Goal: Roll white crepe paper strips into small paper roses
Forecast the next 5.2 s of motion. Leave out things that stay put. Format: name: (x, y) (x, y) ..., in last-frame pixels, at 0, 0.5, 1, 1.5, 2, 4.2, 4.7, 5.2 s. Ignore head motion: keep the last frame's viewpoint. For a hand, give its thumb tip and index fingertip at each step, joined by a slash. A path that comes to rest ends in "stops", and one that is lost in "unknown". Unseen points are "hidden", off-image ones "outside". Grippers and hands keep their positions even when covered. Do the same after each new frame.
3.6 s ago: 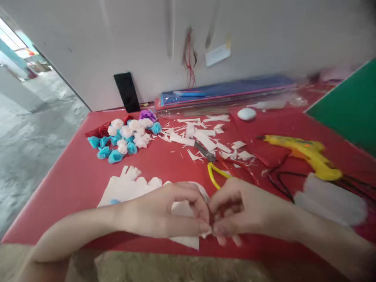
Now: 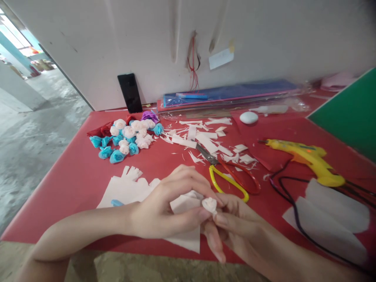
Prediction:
small white paper rosebud: (210, 205) (209, 205) (207, 205) (203, 202) (203, 206) hidden (228, 194) (236, 211)
left hand: (211, 211)/(220, 208) (210, 211)/(220, 206) (207, 209)/(219, 206) (206, 208)/(217, 207) (207, 209)/(215, 195) unknown
right hand: (207, 211)/(212, 228) (207, 210)/(212, 225) (202, 212)/(204, 224) (198, 209)/(203, 216) (198, 219)/(206, 213) unknown

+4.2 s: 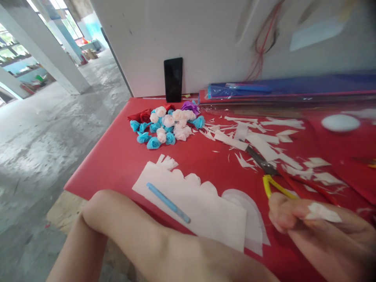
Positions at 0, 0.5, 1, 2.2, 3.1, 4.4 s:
small white paper rosebud: hidden (336, 221) (345, 248) (313, 242) (312, 242) (315, 236)

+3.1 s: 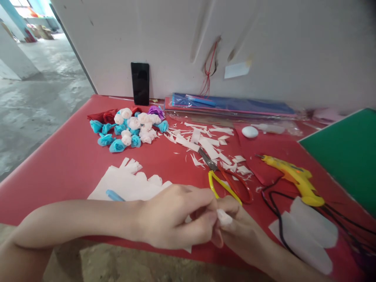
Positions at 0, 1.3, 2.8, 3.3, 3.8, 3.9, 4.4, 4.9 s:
small white paper rosebud: (225, 219) (227, 214) (228, 221) (237, 236) (239, 248) (235, 246) (219, 234) (211, 238)
left hand: (214, 218)/(211, 229) (221, 215)/(210, 224) (223, 226)/(216, 222) (223, 227)/(222, 235) (221, 233)/(231, 233) (221, 234)/(232, 235) (210, 226)/(223, 235) (220, 233)/(211, 235)
right hand: (217, 218)/(219, 246) (220, 220)/(221, 241) (219, 219)/(216, 243) (221, 227)/(228, 254) (233, 236)/(227, 236) (233, 238)/(223, 237) (219, 234)/(218, 249) (211, 238)/(228, 259)

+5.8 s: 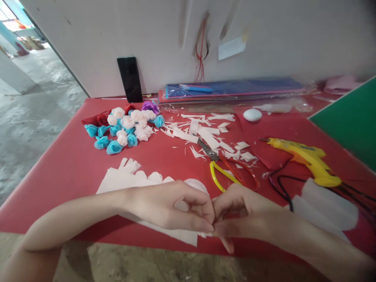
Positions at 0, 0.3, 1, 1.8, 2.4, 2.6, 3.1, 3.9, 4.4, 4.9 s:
small white paper rosebud: (207, 233) (211, 211) (211, 191) (212, 193) (218, 229) (215, 235) (214, 207) (180, 222) (181, 224) (180, 227)
left hand: (214, 232)/(204, 235) (210, 195)/(215, 198) (213, 204)/(208, 197) (217, 204)/(213, 200) (211, 234)/(211, 236) (213, 239)/(211, 243) (198, 191)/(202, 189) (137, 176)/(141, 177) (133, 174)/(137, 177) (148, 169)/(149, 173)
right hand: (212, 242)/(212, 243) (213, 215)/(216, 225) (208, 201)/(214, 206) (208, 199)/(207, 207) (213, 237)/(214, 242) (214, 243)/(208, 244) (213, 213)/(208, 212) (181, 225)/(187, 232) (182, 227)/(191, 237) (183, 228)/(188, 236)

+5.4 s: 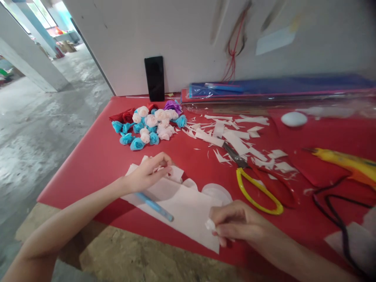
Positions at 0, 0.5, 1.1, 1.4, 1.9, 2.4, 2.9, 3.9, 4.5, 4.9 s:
small white paper rosebud: (210, 226) (247, 240) (250, 188) (244, 187) (239, 186) (239, 189) (240, 184) (238, 191) (238, 189) (239, 194)
white crepe paper petal: (176, 173) (239, 206) (247, 179) (231, 175) (233, 181) (236, 184) (233, 186) (240, 197) (239, 192) (240, 195)
left hand: (171, 168)/(169, 169) (224, 195)/(227, 198) (236, 181)/(245, 187) (224, 173)/(229, 181) (229, 188)/(247, 183) (235, 192)/(243, 195) (228, 191)/(240, 201) (237, 196)/(239, 200) (238, 196)/(239, 196) (236, 204)/(236, 205)
right hand: (211, 231)/(215, 239) (241, 225)/(232, 228) (242, 194)/(230, 191) (237, 190)/(232, 189) (234, 186)/(227, 184) (235, 190)/(234, 191) (232, 192)/(235, 187) (229, 214)/(236, 198) (231, 198)/(237, 206) (231, 198)/(231, 201)

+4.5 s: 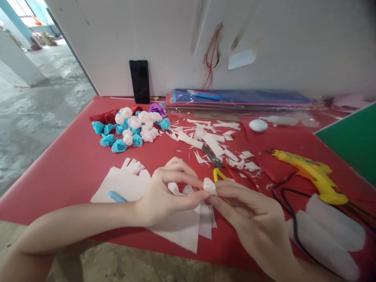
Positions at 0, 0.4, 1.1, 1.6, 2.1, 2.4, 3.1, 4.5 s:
small white paper rosebud: (210, 186) (210, 191) (212, 192) (212, 194) (213, 196) (212, 196) (215, 199) (222, 194)
white crepe paper petal: (210, 189) (211, 192) (209, 187) (209, 189) (209, 192) (209, 193) (212, 198) (216, 201)
left hand: (209, 193)/(210, 193) (208, 200)/(207, 202) (195, 187)/(211, 194) (195, 183)/(207, 196) (193, 188)/(203, 192) (191, 186)/(199, 192) (209, 197)/(206, 190) (217, 205)/(201, 193)
right hand: (205, 195)/(208, 202) (204, 196)/(203, 198) (211, 195)/(212, 204) (211, 197)/(211, 206) (212, 202)/(214, 207) (207, 204)/(210, 209) (215, 208)/(215, 208) (220, 207)/(220, 201)

